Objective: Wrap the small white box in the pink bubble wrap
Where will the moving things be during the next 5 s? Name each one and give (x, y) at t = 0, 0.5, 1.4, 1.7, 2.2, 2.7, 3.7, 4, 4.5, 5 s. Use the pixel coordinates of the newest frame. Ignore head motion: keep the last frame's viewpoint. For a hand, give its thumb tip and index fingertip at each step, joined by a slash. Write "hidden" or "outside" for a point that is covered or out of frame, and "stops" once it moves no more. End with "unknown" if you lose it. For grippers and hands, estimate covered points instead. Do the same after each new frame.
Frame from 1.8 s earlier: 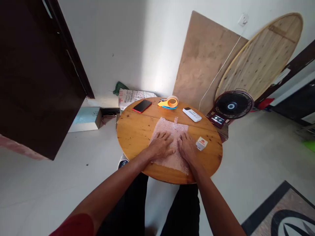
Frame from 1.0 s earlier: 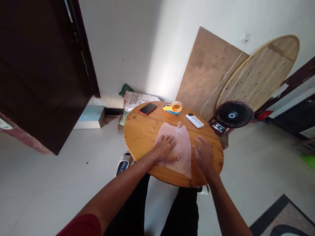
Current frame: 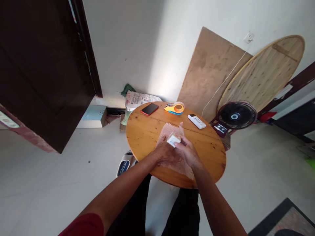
small white box: (174, 140) (182, 142) (177, 144) (177, 144) (177, 144) (176, 144) (178, 146) stops
pink bubble wrap sheet: (175, 149) (175, 149) (175, 149) (175, 149) (175, 149) (175, 149) (173, 148) (173, 145) (177, 141) (177, 141)
left hand: (180, 159)/(181, 143) (169, 145)/(171, 141) (170, 149)/(171, 137) (170, 149)/(171, 138) (170, 150)/(171, 139) (170, 149)/(171, 139) (167, 166)/(171, 154) (169, 168)/(173, 155) (175, 146)/(173, 147) (177, 141)/(175, 140)
right hand: (175, 143)/(175, 137) (183, 146)/(182, 139) (178, 149)/(179, 141) (178, 149)/(179, 141) (178, 148)/(179, 139) (178, 150)/(179, 139) (179, 174)/(178, 172) (182, 166)/(179, 166) (184, 158)/(183, 154) (186, 144)/(187, 149)

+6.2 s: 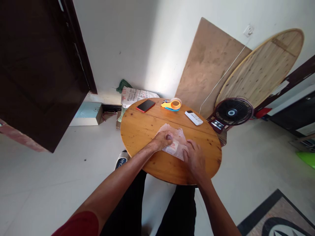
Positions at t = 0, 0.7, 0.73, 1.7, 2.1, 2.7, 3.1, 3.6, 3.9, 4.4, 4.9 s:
pink bubble wrap sheet: (175, 141) (171, 140) (171, 139) (170, 139) (169, 139) (170, 140) (172, 139) (174, 141) (176, 140) (180, 145) (179, 144)
left hand: (172, 143)/(173, 140) (163, 138)/(164, 136) (163, 138)/(164, 136) (159, 141)/(155, 141) (160, 139)/(158, 137) (168, 138)/(167, 138) (172, 138)/(170, 139) (171, 144)/(175, 144) (171, 148)/(173, 150) stops
right hand: (186, 150)/(184, 144) (175, 149)/(172, 145) (176, 149)/(171, 145) (176, 148)/(168, 144) (175, 148)/(168, 144) (175, 148)/(168, 146) (174, 147)/(171, 144) (175, 149)/(174, 144) (176, 150)/(175, 141) (190, 154)/(188, 149) (181, 148)/(182, 149)

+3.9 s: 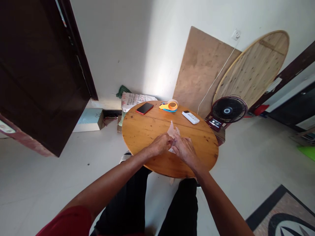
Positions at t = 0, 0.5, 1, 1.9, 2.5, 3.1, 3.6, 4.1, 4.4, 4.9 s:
left hand: (170, 145)/(172, 147) (171, 146)/(170, 149) (171, 146)/(172, 148) (174, 148)/(175, 149) (174, 149)/(176, 146) (174, 149)/(176, 146) (174, 149)/(175, 144) (167, 145)/(168, 146) (173, 146)/(168, 148) (172, 147)/(169, 148)
right hand: (174, 146)/(173, 138) (187, 149)/(185, 145) (179, 144)/(180, 146) (182, 145)/(184, 139) (178, 140)/(182, 133) (177, 141)/(180, 133) (179, 145)/(178, 137) (175, 149)/(174, 136) (175, 150)/(174, 135) (176, 148)/(174, 143)

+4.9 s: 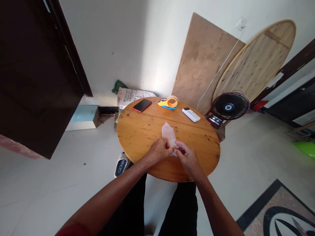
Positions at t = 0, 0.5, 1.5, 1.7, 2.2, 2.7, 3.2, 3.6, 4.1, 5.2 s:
left hand: (171, 149)/(168, 150) (169, 137)/(168, 139) (167, 135)/(165, 137) (168, 138)/(167, 139) (173, 147)/(173, 149) stops
right hand: (176, 149)/(174, 144) (176, 150)/(172, 148) (176, 149)/(173, 151) (176, 149)/(174, 152) (178, 151)/(173, 152) (178, 149)/(174, 152) (177, 143)/(173, 146) (177, 141)/(174, 142) (175, 140)/(173, 146) (171, 131)/(174, 133)

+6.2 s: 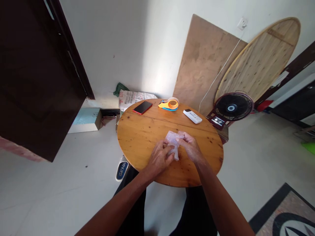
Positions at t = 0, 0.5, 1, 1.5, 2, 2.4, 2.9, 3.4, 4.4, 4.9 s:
pink bubble wrap sheet: (173, 143) (173, 144) (172, 147) (173, 151) (172, 153) (171, 156) (172, 155) (173, 153) (176, 152) (176, 153)
left hand: (172, 154)/(175, 148) (171, 154)/(176, 148) (170, 153)/(167, 148) (170, 153)/(170, 141) (167, 155)/(170, 152) (165, 160)/(169, 154) (167, 155)/(171, 151) (175, 157)/(174, 141) (179, 156)/(177, 146) (179, 159)/(180, 144)
right hand: (177, 139)/(178, 140) (176, 141)/(177, 142) (177, 146)/(178, 147) (176, 151)/(175, 150) (175, 157)/(174, 156) (175, 162)/(173, 156) (177, 158)/(175, 154) (179, 148)/(176, 153) (184, 149)/(179, 146) (183, 145)/(182, 142)

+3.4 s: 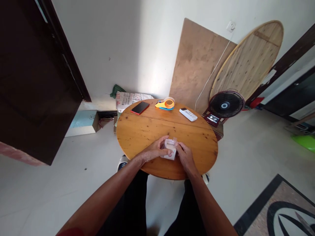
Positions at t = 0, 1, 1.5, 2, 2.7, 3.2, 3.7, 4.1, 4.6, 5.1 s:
left hand: (172, 152)/(171, 137) (176, 151)/(174, 142) (176, 153)/(176, 140) (176, 151)/(177, 146) (175, 148)/(176, 144) (175, 148)/(175, 144) (175, 147)/(175, 143) stops
right hand: (176, 144)/(173, 149) (181, 144)/(176, 143) (179, 140)/(178, 138) (176, 142)/(174, 143) (178, 147)/(173, 147) (177, 147)/(173, 147) (176, 152)/(173, 146) (176, 153)/(173, 148) (175, 153)/(173, 148) (181, 155)/(178, 149)

